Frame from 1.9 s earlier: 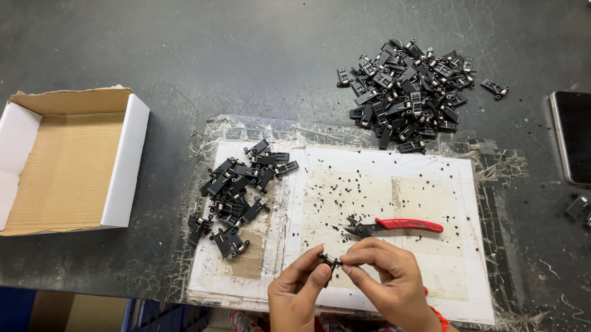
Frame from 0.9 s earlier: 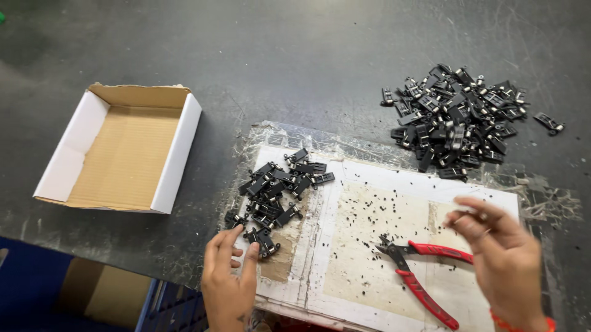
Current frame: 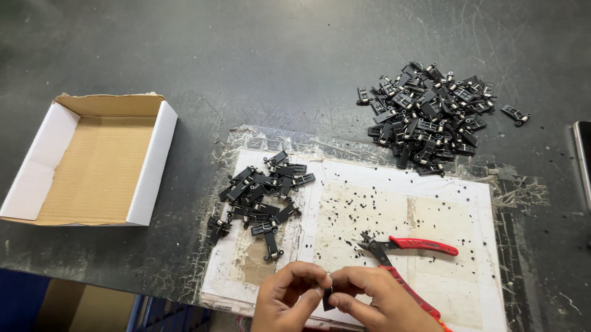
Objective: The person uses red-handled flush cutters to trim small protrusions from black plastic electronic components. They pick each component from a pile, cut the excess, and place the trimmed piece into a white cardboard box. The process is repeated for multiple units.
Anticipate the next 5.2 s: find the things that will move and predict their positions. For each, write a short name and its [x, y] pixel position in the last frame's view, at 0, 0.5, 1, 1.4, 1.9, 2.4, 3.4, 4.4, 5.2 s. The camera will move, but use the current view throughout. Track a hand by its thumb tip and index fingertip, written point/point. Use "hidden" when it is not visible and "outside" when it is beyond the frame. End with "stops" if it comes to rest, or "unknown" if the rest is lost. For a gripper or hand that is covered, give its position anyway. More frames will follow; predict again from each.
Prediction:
black plastic component: [328, 295] [488, 249] hidden hidden hidden hidden hidden hidden hidden
black plastic component: hidden hidden hidden [327, 273] [328, 277] [336, 282] [348, 286] [326, 281] [323, 285]
black plastic component: hidden hidden hidden [323, 262] [324, 268] [325, 274] [334, 283] [279, 239] [279, 239]
left hand: [315, 289]/[317, 272] [239, 237]/[236, 227] unknown
right hand: [337, 300]/[331, 287] [493, 263]/[496, 256] [557, 264]/[557, 256] [349, 285]/[343, 267] [339, 275]/[328, 259] [352, 277]/[346, 267] [354, 272]/[348, 271] [351, 284]/[357, 282] [359, 281]/[363, 272]

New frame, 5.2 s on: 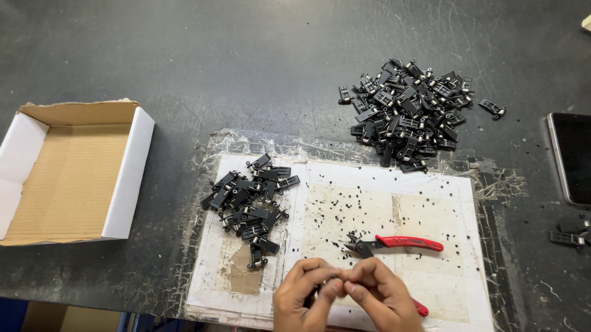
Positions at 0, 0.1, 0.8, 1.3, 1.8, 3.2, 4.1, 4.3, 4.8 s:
red-handled flush cutters: [380, 249] [380, 255] [366, 302] [369, 307] [367, 313] [380, 256] stops
black plastic component: [314, 291] [303, 292] [303, 302] [305, 309] [307, 311] [304, 293] [328, 298] [330, 300] [377, 167]
black plastic component: [266, 245] [266, 245] [266, 245] [266, 245] [266, 245] [266, 245] [266, 245] [266, 245] [280, 255]
left hand: [336, 283]/[337, 272] [324, 278]/[325, 268] [327, 293]/[327, 284] [329, 301]/[329, 292] [330, 302]/[328, 298] [302, 268]/[307, 253] [323, 295]/[319, 279] [332, 304]/[326, 288] [281, 250]/[273, 239]
right hand: [352, 285]/[354, 275] [361, 289]/[363, 261] [354, 312]/[347, 268] [354, 324]/[344, 271] [374, 323]/[347, 283] [350, 292]/[350, 283] [349, 296]/[345, 286] [351, 300]/[349, 293] [400, 213]/[392, 201]

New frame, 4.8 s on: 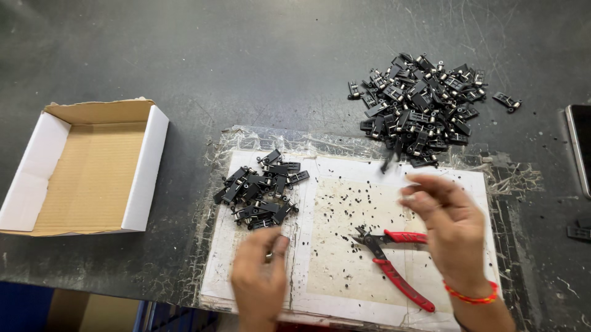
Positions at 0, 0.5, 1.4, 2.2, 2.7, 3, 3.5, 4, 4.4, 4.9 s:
red-handled flush cutters: [389, 253] [389, 253] [389, 253] [391, 271] [376, 302] [375, 300] [375, 306] [367, 291] [379, 259] [376, 256]
black plastic component: [291, 248] [305, 257] hidden [310, 290] [317, 298] [314, 295] [316, 302] [312, 289] [321, 291] [313, 295]
left hand: [292, 242]/[284, 232] [319, 262]/[310, 244] [297, 265]/[306, 259] [335, 279]/[334, 273] [337, 290]/[337, 284] [338, 285]/[338, 282] [339, 292]/[339, 287] [335, 278]/[336, 274] [339, 285]/[346, 282] [310, 263]/[319, 244]
right hand: [411, 206]/[403, 194] [369, 258]/[363, 251] [363, 290]/[353, 300] [394, 292]/[375, 247] [384, 318]/[359, 277] [365, 314]/[351, 271] [371, 319]/[354, 275] [367, 301]/[354, 267] [358, 292]/[355, 264] [351, 299]/[351, 288]

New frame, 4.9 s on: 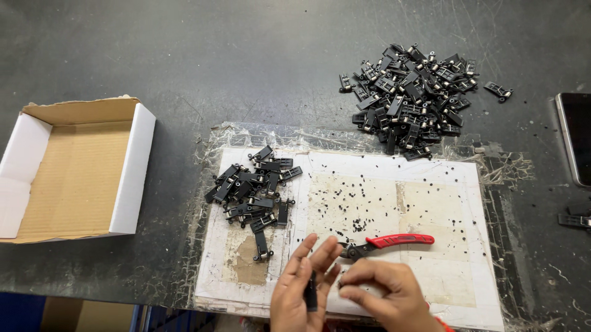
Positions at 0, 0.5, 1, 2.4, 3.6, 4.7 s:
red-handled flush cutters: [371, 250] [371, 250] [371, 250] [371, 250] [371, 250] [372, 294]
black plastic component: [310, 291] [325, 288] [333, 289] [493, 136] stops
black plastic component: [261, 246] [261, 246] [261, 246] [322, 274] [321, 299] [311, 296]
left hand: [306, 259]/[315, 239] [325, 278]/[318, 264] [330, 290]/[324, 277] [323, 278]/[314, 277] [343, 284]/[343, 269] [336, 285]/[337, 278]
right hand: [348, 294]/[348, 282] [361, 284]/[354, 276] [354, 287]/[350, 281] [336, 284]/[337, 279] [353, 287]/[339, 279] [376, 306]/[352, 266]

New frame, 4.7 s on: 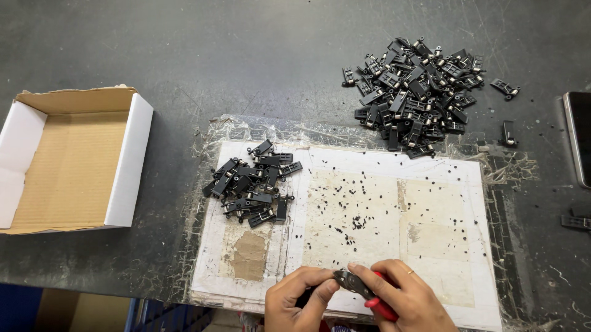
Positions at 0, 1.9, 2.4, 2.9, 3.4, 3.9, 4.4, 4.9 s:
red-handled flush cutters: [369, 293] hidden hidden [371, 234] stops
black plastic component: [307, 294] hidden hidden hidden [319, 273] [319, 273] [321, 263] hidden

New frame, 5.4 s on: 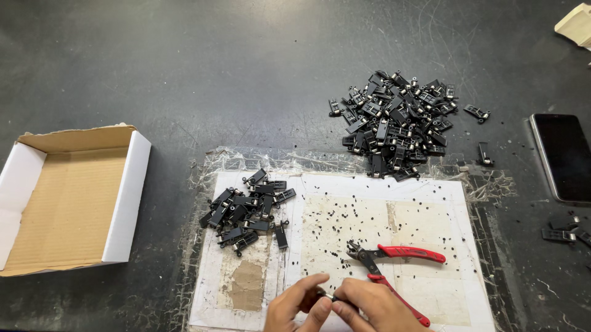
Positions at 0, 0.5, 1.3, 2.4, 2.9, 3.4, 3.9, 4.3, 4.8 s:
red-handled flush cutters: [383, 265] [383, 265] [385, 298] [370, 316] [364, 310] [384, 270] stops
black plastic component: [317, 297] [298, 298] [307, 303] [315, 315] [310, 309] [313, 309] [283, 307] [305, 301] [329, 303]
left hand: [327, 301]/[325, 282] [305, 280]/[310, 269] [331, 291]/[330, 288] [337, 302]/[336, 297] [332, 295]/[331, 295] [320, 305]/[327, 303] [280, 279]/[287, 269] [315, 289]/[305, 273] [325, 303]/[321, 285]
right hand: [336, 310]/[344, 304] [365, 289]/[351, 296] [389, 310]/[366, 269] [363, 328]/[348, 285] [366, 324]/[348, 291] [357, 305]/[354, 278] [338, 308]/[337, 300] [340, 309]/[336, 300] [351, 300]/[348, 293]

